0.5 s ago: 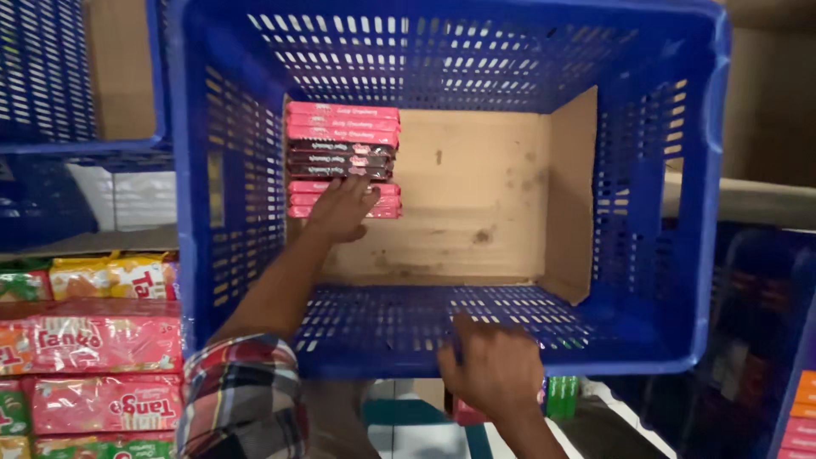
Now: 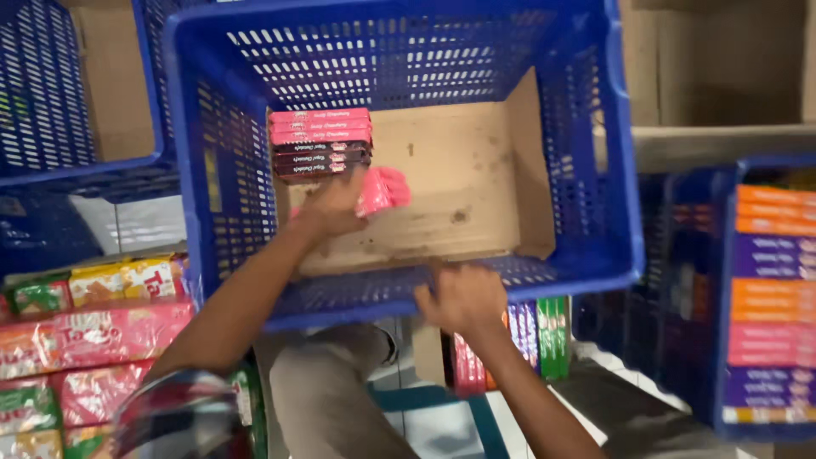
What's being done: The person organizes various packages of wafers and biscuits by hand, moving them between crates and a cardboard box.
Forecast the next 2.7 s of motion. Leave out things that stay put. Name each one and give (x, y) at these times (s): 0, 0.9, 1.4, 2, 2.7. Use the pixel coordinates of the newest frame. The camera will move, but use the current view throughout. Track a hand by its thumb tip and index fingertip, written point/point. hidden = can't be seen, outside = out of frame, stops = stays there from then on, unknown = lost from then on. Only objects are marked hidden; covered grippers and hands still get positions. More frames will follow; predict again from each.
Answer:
bunch of pink Tango wafer packs: (363, 194) outside (559, 390) (543, 362) (573, 376)
left hand: (370, 225)/(364, 182) outside/(415, 431) outside outside outside/(470, 458)
right hand: (422, 294)/(433, 274) outside/(503, 456) (546, 422)/(577, 370) (551, 373)/(531, 335) (520, 362)/(514, 347)

